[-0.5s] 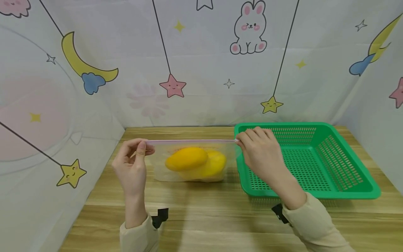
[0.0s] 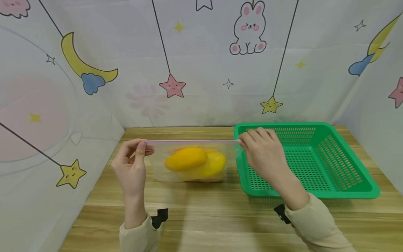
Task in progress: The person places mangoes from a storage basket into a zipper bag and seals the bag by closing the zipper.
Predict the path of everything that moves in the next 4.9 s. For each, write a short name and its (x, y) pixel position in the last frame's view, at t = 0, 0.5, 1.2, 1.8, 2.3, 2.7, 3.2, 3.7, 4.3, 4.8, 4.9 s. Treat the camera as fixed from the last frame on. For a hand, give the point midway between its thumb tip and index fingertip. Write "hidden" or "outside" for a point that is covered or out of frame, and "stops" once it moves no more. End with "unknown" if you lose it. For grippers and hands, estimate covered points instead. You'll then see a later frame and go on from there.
clear zipper bag of yellow mangoes: (191, 161) (192, 161) (192, 162) (192, 162) (192, 162) (191, 164) (195, 165) (201, 170) (204, 171) stops
left hand: (144, 141) (143, 141) (144, 140) (146, 140) (146, 141) (145, 143) (148, 153) (160, 162) (184, 171) (183, 178) (182, 180)
right hand: (236, 140) (239, 141) (241, 141) (236, 143) (205, 148) (198, 148) (200, 148) (207, 148) (216, 151) (214, 151) (212, 150)

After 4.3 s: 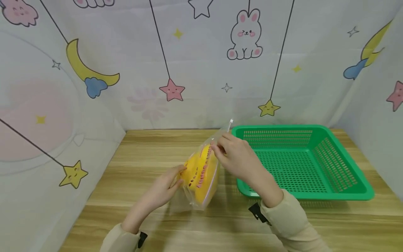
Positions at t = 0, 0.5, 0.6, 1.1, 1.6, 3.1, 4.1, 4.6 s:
clear zipper bag of yellow mangoes: (201, 172) (203, 173) (202, 172) (201, 171) (196, 167) (185, 164) stops
left hand: (182, 172) (181, 179) (180, 180) (179, 186) (178, 190) (189, 197) (188, 189) (189, 185)
right hand: (212, 152) (210, 152) (209, 152) (203, 149) (194, 145) (175, 147) (171, 155) (172, 156)

